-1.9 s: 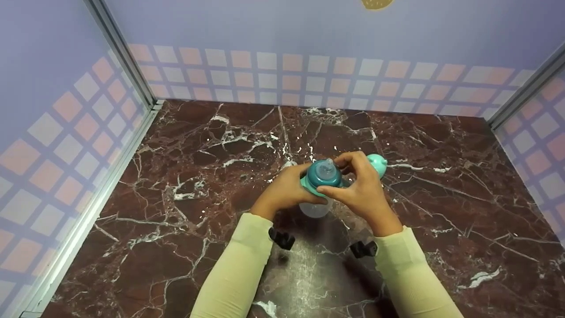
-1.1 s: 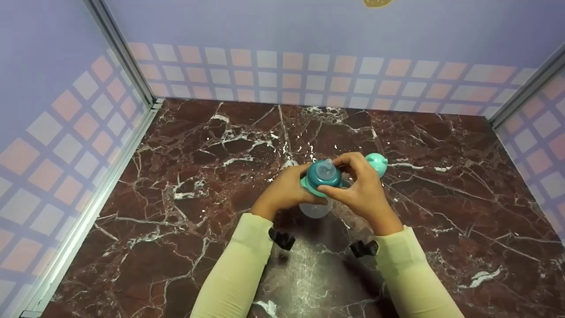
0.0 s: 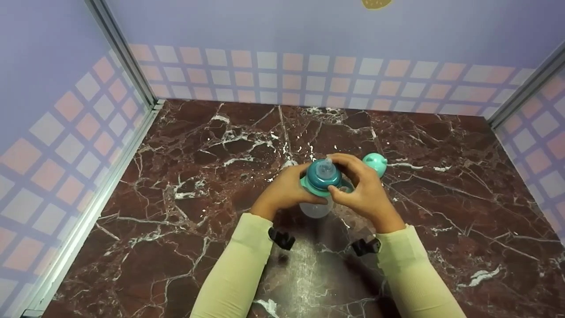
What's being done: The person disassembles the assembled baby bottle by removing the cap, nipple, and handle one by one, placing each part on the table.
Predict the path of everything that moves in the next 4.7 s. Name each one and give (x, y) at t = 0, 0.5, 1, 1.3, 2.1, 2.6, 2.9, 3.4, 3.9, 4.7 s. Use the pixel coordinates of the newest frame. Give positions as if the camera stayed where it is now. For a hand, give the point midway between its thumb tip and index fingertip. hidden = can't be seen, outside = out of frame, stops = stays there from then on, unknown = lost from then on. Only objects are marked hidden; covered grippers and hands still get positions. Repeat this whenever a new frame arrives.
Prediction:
bottle nipple with dark teal collar: (323, 174) (323, 174) (323, 172) (324, 171) (325, 171) (325, 173) (325, 173) (326, 174) (329, 171) (337, 167)

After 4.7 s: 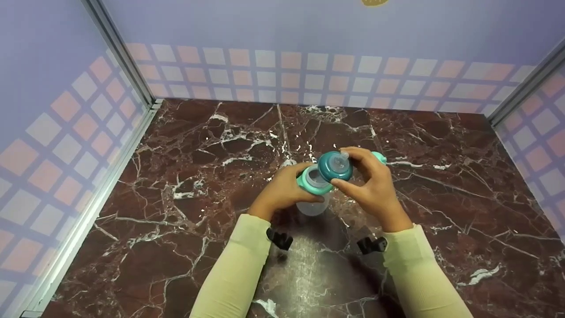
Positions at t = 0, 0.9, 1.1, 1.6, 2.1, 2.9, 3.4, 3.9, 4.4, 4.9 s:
bottle nipple with dark teal collar: (335, 166) (346, 164) (349, 164) (351, 164) (351, 166) (352, 168) (354, 169) (357, 170) (359, 172) (359, 175)
right hand: (333, 164) (344, 163) (346, 163) (348, 163) (349, 164) (348, 168) (351, 167) (353, 167) (356, 169) (356, 172)

